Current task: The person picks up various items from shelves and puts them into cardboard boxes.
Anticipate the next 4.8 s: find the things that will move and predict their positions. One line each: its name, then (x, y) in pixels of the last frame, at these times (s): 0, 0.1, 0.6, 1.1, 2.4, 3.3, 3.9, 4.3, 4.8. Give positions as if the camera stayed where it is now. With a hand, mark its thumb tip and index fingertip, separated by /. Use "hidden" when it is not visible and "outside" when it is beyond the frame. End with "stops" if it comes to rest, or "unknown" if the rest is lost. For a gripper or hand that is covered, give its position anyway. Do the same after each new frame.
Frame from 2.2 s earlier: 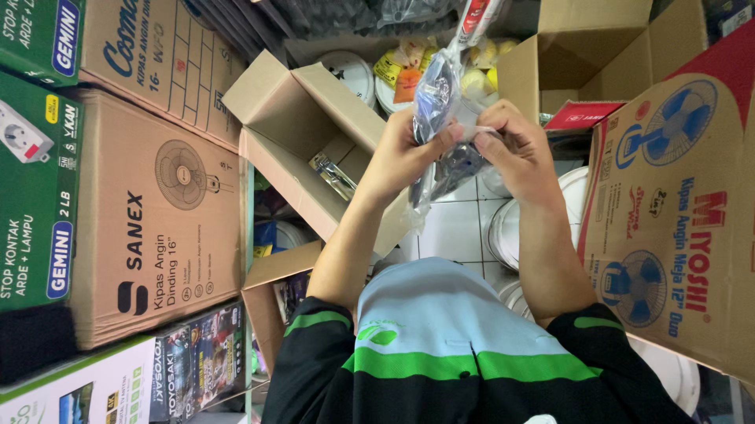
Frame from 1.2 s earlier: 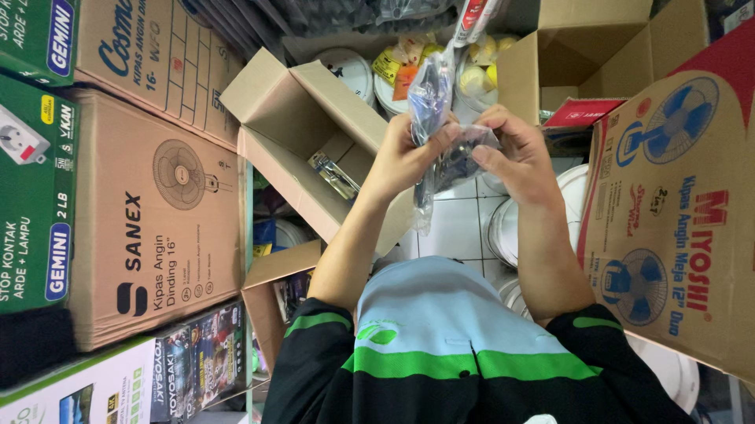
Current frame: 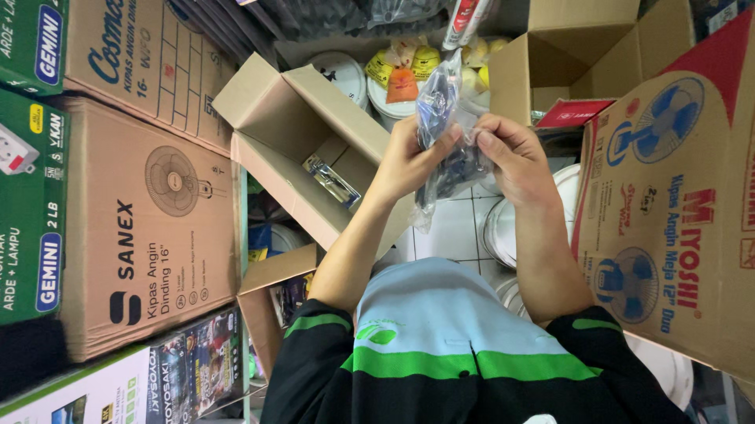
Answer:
bagged black cable with blue plugs: (435, 118) (441, 120) (463, 116) (480, 86) outside outside outside outside outside
bagged black cable with blue plugs: (460, 163) (463, 162) (474, 163) (487, 143) outside outside outside outside outside
left hand: (457, 133)/(455, 136) (462, 133)/(460, 136) (486, 128)/(479, 127) (499, 104)/(497, 92) outside outside outside outside outside
right hand: (484, 137)/(480, 140) (488, 138)/(481, 141) (500, 143)/(506, 140) (513, 108)/(518, 109) outside outside outside outside outside

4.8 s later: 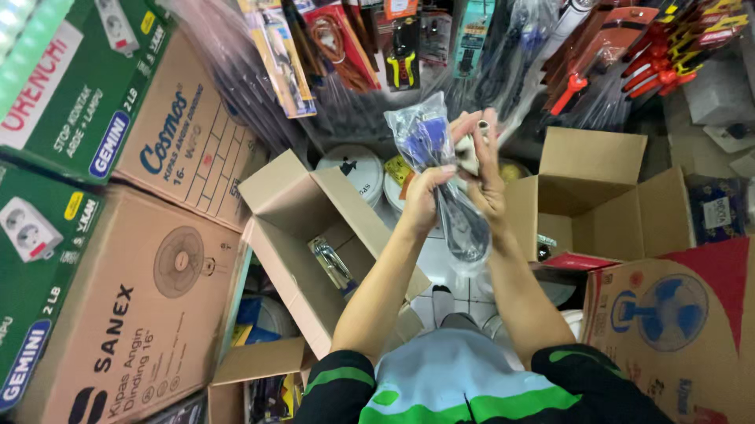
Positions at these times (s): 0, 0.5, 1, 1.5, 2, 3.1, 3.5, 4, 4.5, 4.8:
bagged black cable with blue plugs: (446, 183) (462, 256) (522, 261) (501, 211) (507, 244) (504, 248) (511, 277) (502, 277) (526, 281) (507, 285)
off-white cleaning rag: (472, 151) (579, 277) (576, 268) (515, 259) (576, 296) (526, 280) (513, 289) (501, 304) (529, 305) (564, 309)
left hand: (445, 171)/(473, 122) (477, 270)/(492, 273) (405, 248)/(487, 260) (473, 224)/(486, 182) (502, 218)/(527, 213) (486, 214)/(517, 205) (512, 234)/(534, 224) (492, 230)/(522, 225) (520, 239)/(549, 236) (498, 233)/(523, 233)
right hand: (465, 174)/(476, 131) (608, 253)/(593, 243) (623, 234)/(605, 221) (561, 245)/(535, 224) (596, 292)/(591, 280) (525, 289)/(531, 273) (494, 298)/(498, 264) (496, 326)/(500, 311) (510, 327)/(516, 314) (548, 318)/(567, 298)

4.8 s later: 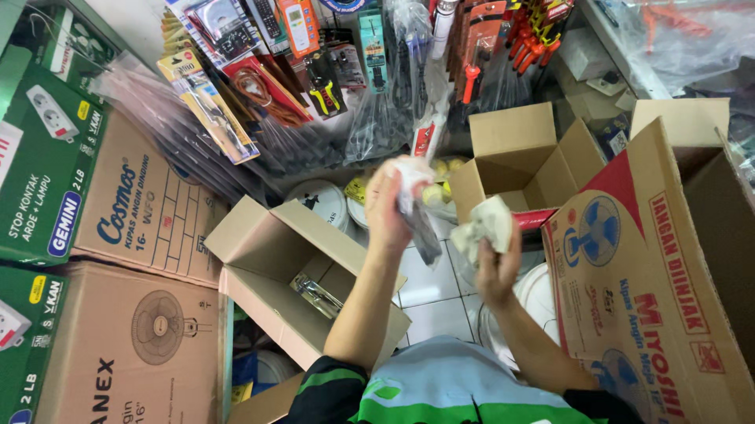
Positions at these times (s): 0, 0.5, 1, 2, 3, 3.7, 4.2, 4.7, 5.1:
bagged black cable with blue plugs: (416, 212) (396, 205) (448, 189) (460, 197) (453, 186) (431, 133) (409, 55) (401, 41) (400, 43)
off-white cleaning rag: (484, 228) (456, 251) (478, 211) (485, 210) (470, 206) (448, 142) (423, 60) (410, 34) (410, 39)
left hand: (392, 171)/(413, 166) (368, 170)/(390, 166) (443, 177)/(442, 179) (454, 191)/(456, 192) (448, 190)/(442, 185) (427, 133)/(426, 135) (410, 43)/(413, 48) (392, 18)/(391, 21) (393, 17)/(392, 20)
right hand: (475, 240)/(482, 217) (460, 263)/(449, 245) (463, 205)/(474, 180) (480, 185)/(477, 182) (458, 187)/(455, 183) (433, 130)/(437, 126) (419, 53)/(413, 31) (408, 32)/(400, 3) (409, 35)/(404, 8)

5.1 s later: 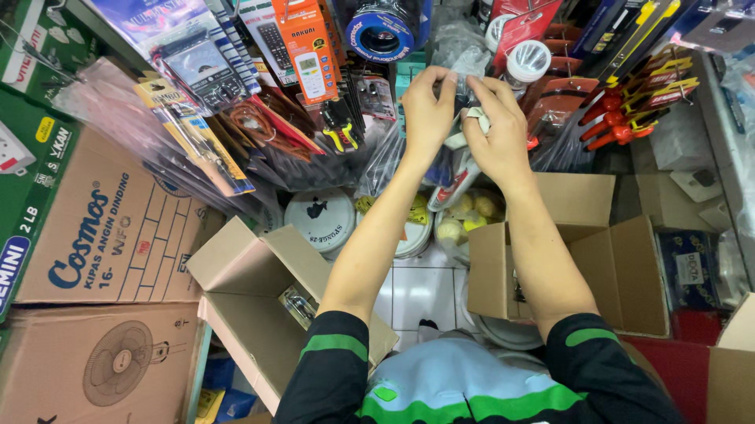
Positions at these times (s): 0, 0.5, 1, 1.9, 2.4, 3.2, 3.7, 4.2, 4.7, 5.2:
off-white cleaning rag: (470, 122) (471, 123) (469, 126) (466, 127) (463, 125) (463, 119) (472, 127) (426, 274) (373, 403) outside
left hand: (452, 75)/(450, 76) (457, 82)/(451, 79) (460, 86)/(458, 82) (454, 76)/(451, 80) (454, 82)/(453, 82) (451, 80)/(442, 75) (463, 124)/(453, 96) (425, 262)/(440, 237) (372, 412)/(365, 379) outside/(312, 421)
right hand: (469, 116)/(471, 79) (470, 120)/(473, 79) (470, 118)/(475, 81) (466, 120)/(473, 81) (464, 117)/(467, 81) (465, 115)/(466, 74) (463, 126)/(471, 79) (429, 303)/(422, 266) (383, 405)/(380, 368) (341, 413)/(343, 417)

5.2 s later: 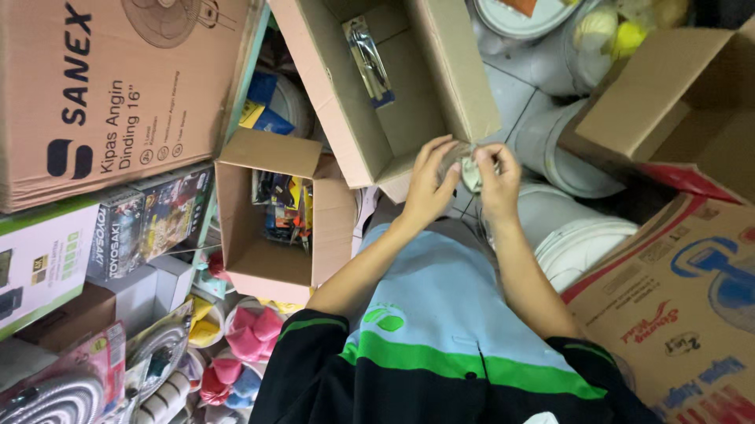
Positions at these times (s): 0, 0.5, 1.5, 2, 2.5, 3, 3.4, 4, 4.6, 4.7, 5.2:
off-white cleaning rag: (470, 171) (412, 93) (418, 88) (420, 86) (480, 138) (712, 84) (699, 103) (666, 148) (676, 162) (666, 159) (673, 188)
tool in yellow blister pack: (368, 61) (368, 61) (377, 67) (400, 28) (472, 62) (564, 98) (574, 143) (570, 144) (586, 152) (575, 152) (576, 164)
left hand: (456, 169)/(456, 143) (392, 71)/(392, 47) (385, 40)/(380, 15) (397, 28)/outside outside (598, 64)/(625, 42) (630, 136)/(660, 86) (624, 120)/(652, 90) (649, 160)/(676, 131) (644, 153)/(668, 132) (651, 162)/(688, 127)
right hand: (479, 152)/(477, 158) (407, 70)/(404, 62) (381, 87)/(393, 82) (395, 62)/(397, 58) (459, 122)/(460, 108) (747, 123)/outside (726, 91)/(738, 76) (698, 144)/(701, 132) (682, 164)/(705, 146) (673, 162)/(696, 147) (680, 190)/(708, 165)

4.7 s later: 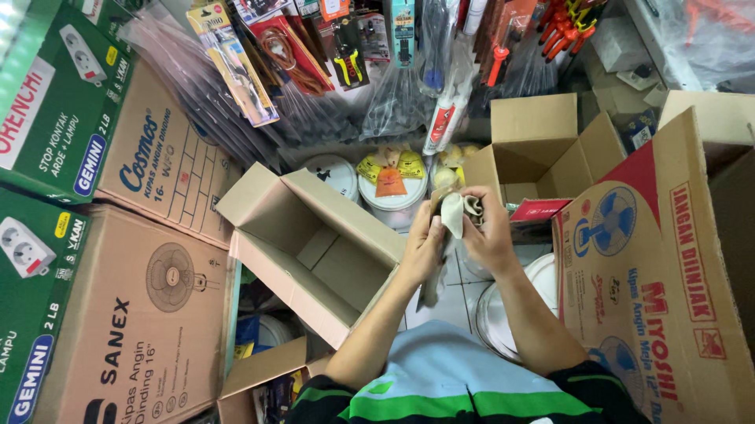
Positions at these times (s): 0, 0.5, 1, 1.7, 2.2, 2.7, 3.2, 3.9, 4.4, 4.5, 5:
off-white cleaning rag: (457, 212) (459, 223) (459, 223) (462, 212) (462, 221) (472, 209) (458, 213) (519, 191) (522, 197) (464, 218) (507, 196)
tool in yellow blister pack: (436, 238) (440, 244) (439, 246) (443, 241) (444, 218) (447, 217) (433, 237) (439, 230) (427, 220) (438, 225) (453, 239)
left hand: (443, 216)/(451, 199) (440, 219)/(448, 193) (438, 218)/(447, 193) (450, 224)/(450, 192) (452, 227)/(446, 190) (455, 230)/(447, 194) (436, 223)/(441, 195) (424, 202)/(451, 190) (402, 191)/(440, 187) (415, 188)/(444, 181) (417, 183)/(460, 183)
right hand: (458, 211)/(465, 198) (459, 223)/(465, 203) (464, 222)/(468, 200) (449, 208)/(463, 195) (447, 226)/(458, 205) (469, 201)/(475, 189) (460, 217)/(461, 202) (527, 194)/(523, 174) (506, 191)/(523, 177) (453, 218)/(472, 196) (511, 196)/(510, 178)

